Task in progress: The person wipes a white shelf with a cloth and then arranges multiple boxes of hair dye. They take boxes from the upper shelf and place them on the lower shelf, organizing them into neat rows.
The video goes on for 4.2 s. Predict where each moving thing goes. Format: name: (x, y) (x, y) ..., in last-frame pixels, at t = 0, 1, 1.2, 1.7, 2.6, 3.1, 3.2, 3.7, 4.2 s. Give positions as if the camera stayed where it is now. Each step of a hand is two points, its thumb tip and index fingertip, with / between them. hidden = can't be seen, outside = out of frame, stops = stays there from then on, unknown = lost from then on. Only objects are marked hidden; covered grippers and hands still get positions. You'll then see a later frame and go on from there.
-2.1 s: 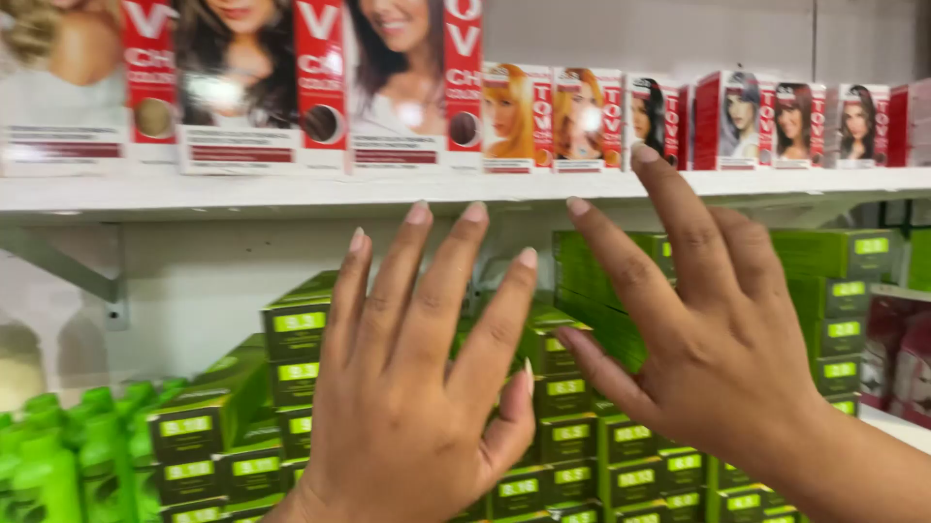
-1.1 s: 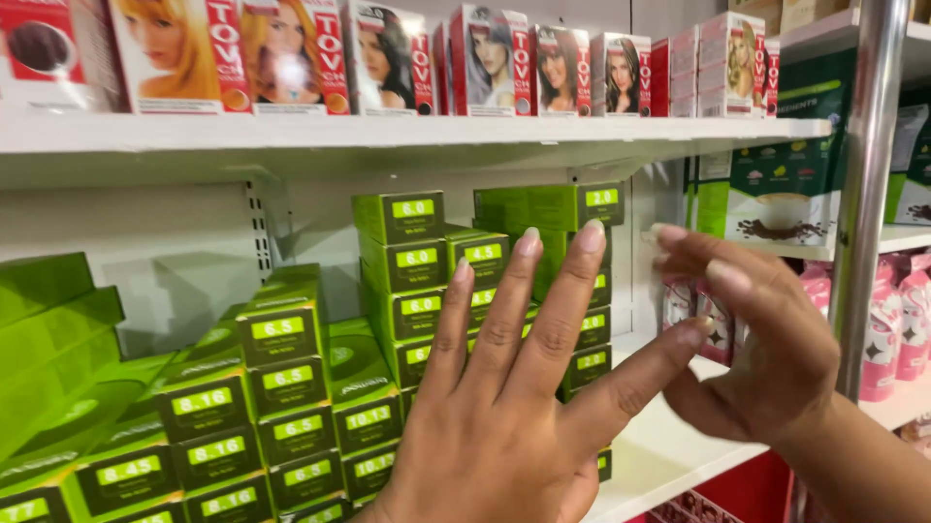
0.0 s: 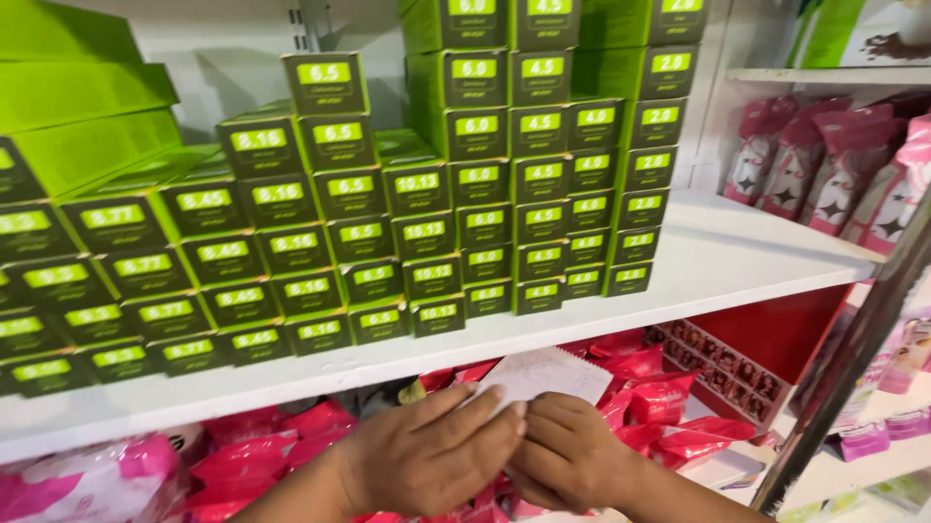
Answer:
gray and yellow-green cleaning cloth: (413, 392) (365, 410) (384, 407) (404, 423) (703, 318) (876, 155) (825, 155) (725, 278) (711, 275)
left hand: (494, 456)/(512, 425) (363, 433)/(370, 380) (381, 431)/(365, 347) (388, 408)/(410, 376) (526, 418)/(580, 425) (624, 318)/(658, 290) (649, 305)/(681, 277) (696, 286)/(714, 242) (693, 274)/(712, 239)
right hand: (510, 464)/(514, 445) (407, 400)/(390, 390) (408, 371)/(397, 347) (451, 394)/(449, 351) (720, 232)/(651, 213) (866, 116)/(803, 140) (796, 151)/(755, 170) (657, 243)/(631, 210) (673, 266)/(646, 215)

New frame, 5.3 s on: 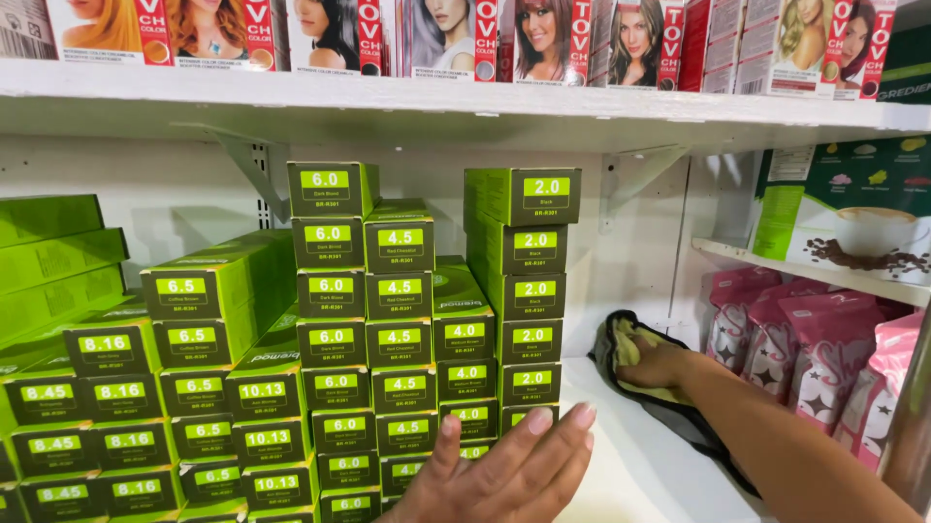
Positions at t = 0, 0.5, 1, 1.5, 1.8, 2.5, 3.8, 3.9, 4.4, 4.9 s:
gray and yellow-green cleaning cloth: (650, 378) (689, 495) (767, 455) (708, 415) (632, 382) (674, 419) (605, 329) stops
bunch of red and white blonde hair dye boxes: (793, 46) (793, 46) (793, 46) (793, 46) (793, 46) (793, 46) (793, 46) (793, 46) (743, 11) (738, 21)
left hand: (558, 449)/(571, 429) (553, 507)/(574, 443) (554, 519)/(574, 455) outside/(589, 454) outside/(590, 443) outside/(594, 448) (605, 208)/(642, 78) (618, 143)/(652, 14) (662, 67)/outside (660, 77)/(661, 10)
right hand: (619, 379)/(640, 339) (650, 484)/(626, 399) (759, 444)/(733, 347) (669, 399)/(679, 357) (608, 383)/(618, 348) (654, 408)/(660, 369) (735, 115)/(808, 75) (741, 33)/outside (667, 76)/outside (680, 80)/outside

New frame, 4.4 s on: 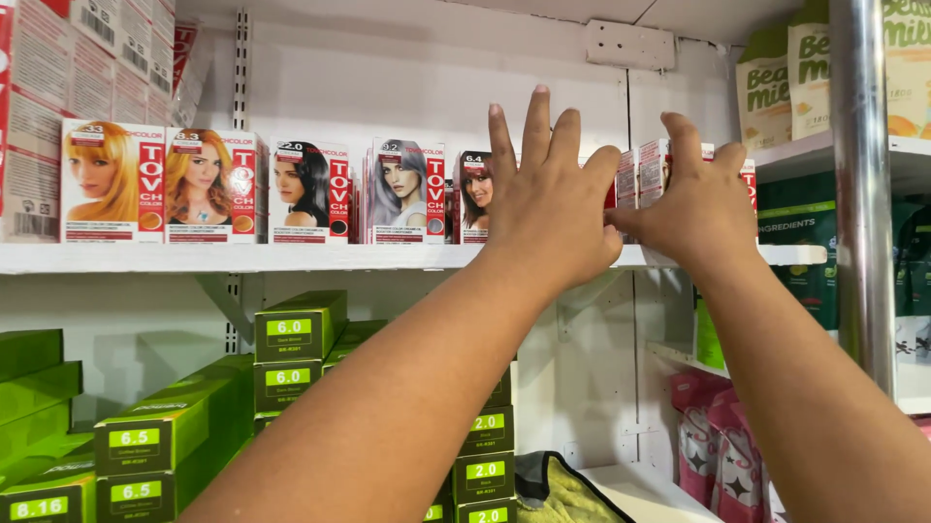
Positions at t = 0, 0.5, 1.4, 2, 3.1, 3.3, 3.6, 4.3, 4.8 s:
gray and yellow-green cleaning cloth: (564, 495) (564, 495) (564, 495) (564, 495) (564, 495) (564, 495) (564, 495) outside outside
bunch of red and white blonde hair dye boxes: (666, 177) (664, 182) (678, 222) (653, 228) (699, 442) (655, 423) (602, 443) (589, 429) (589, 414)
left hand: (604, 231)/(606, 163) (604, 236)/(597, 184) (697, 291)/(627, 176) (647, 301)/(585, 183) (673, 498)/(626, 394) (647, 522)/(628, 430) outside/(614, 487) outside/(595, 497) (602, 457)/(570, 407)
right hand: (610, 227)/(679, 112) (623, 229)/(674, 139) (594, 250)/(756, 190) (566, 272)/(761, 203) (715, 482)/(640, 360) (669, 477)/(613, 388) (602, 463)/(587, 404) (586, 448)/(580, 397) (573, 427)/(569, 384)

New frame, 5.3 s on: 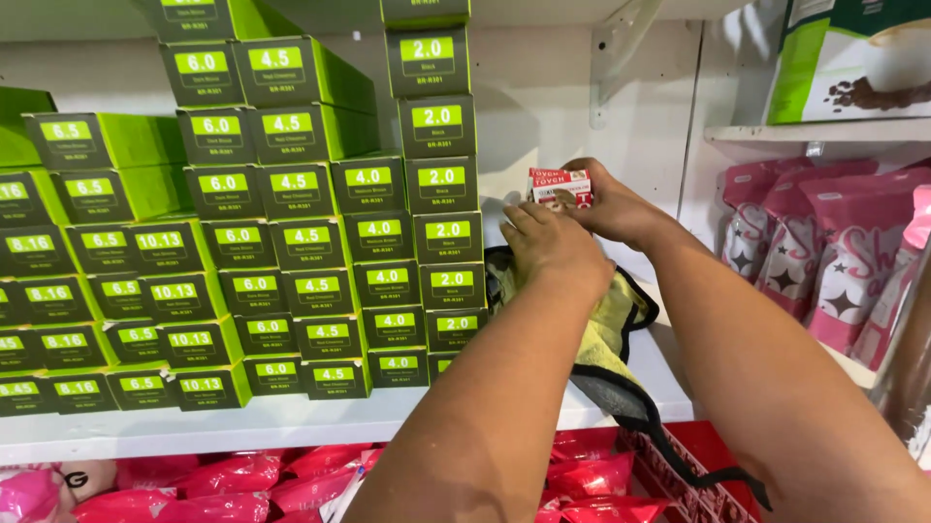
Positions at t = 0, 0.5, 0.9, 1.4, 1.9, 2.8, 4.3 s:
gray and yellow-green cleaning cloth: (604, 327) (584, 345) (579, 356) (574, 346) stops
bunch of red and white blonde hair dye boxes: (560, 196) (561, 220) (546, 236) (504, 233) (486, 210) (414, 119) hidden
left hand: (608, 263)/(546, 197) (600, 316)/(582, 253) (605, 339)/(570, 272) (578, 252)/(541, 204) outside outside outside
right hand: (553, 206)/(563, 171) (558, 234)/(564, 198) (546, 252)/(543, 218) (531, 210)/(532, 170) outside outside outside

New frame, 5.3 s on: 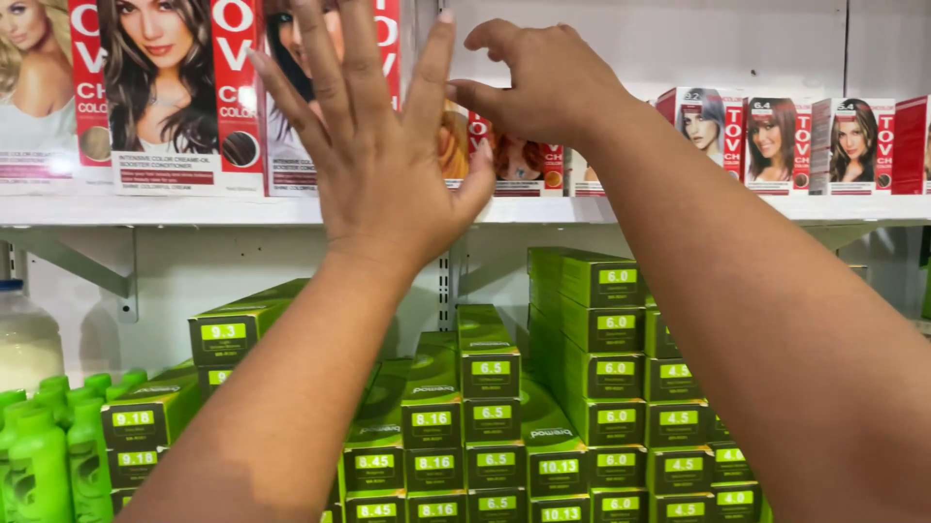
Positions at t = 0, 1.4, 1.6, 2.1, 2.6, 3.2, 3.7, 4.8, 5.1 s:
bunch of red and white copper-shade hair dye boxes: (495, 153) (485, 128) (485, 130) (499, 122) (524, 143) (556, 162) (702, 194) outside (876, 412)
left hand: (479, 149)/(441, 19) (465, 160)/(400, 48) (460, 158)/(392, 51) (470, 179)/(402, 65) (488, 189)/(433, 78) (507, 188)/(481, 89) (629, 223)/(643, 110) outside/(897, 389) (899, 436)/(811, 399)
right hand: (456, 90)/(478, 39) (443, 150)/(473, 73) (443, 164)/(478, 91) (458, 162)/(481, 56) (539, 119)/(527, 62) (584, 147)/(577, 85) (814, 186)/(810, 122) outside (877, 419)/(874, 399)

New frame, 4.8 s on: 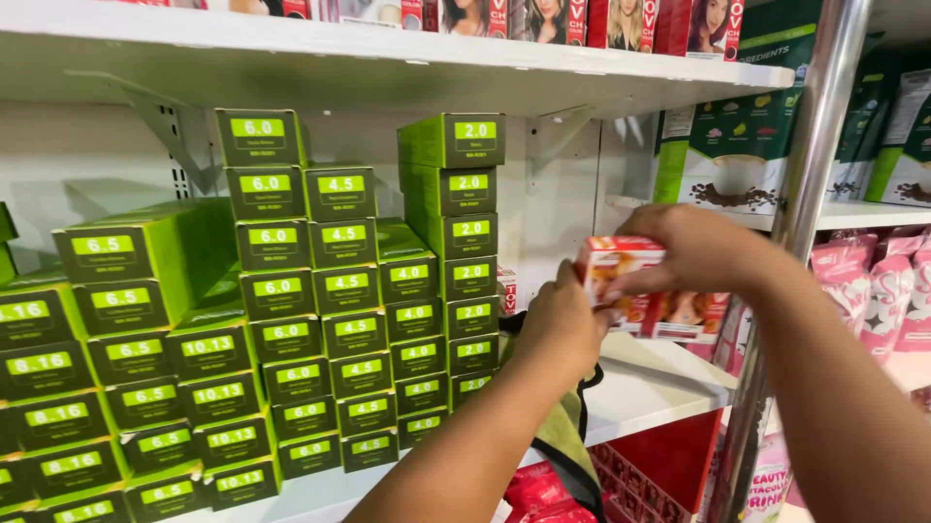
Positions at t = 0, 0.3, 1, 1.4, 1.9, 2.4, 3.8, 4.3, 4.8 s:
gray and yellow-green cleaning cloth: (560, 421) (560, 421) (560, 421) (531, 365) (584, 353) stops
bunch of red and white copper-shade hair dye boxes: (650, 288) (606, 303) (593, 278) (597, 260) (588, 305) (577, 287) (564, 283) (563, 281) (539, 278)
left hand: (613, 316)/(578, 274) (598, 319)/(550, 296) (606, 315)/(535, 267) (565, 330)/(550, 320) (572, 273)/(565, 254) (569, 287)/(551, 252) (543, 269)/(529, 232) (540, 274)/(528, 242) (509, 279)/(483, 244)
right hand: (604, 299)/(617, 256) (577, 305)/(587, 290) (567, 280)/(578, 254) (578, 260)/(594, 230) (548, 280)/(540, 258) (593, 306)/(567, 257) (583, 290)/(599, 245) (572, 301)/(580, 267) (542, 299)/(539, 245)

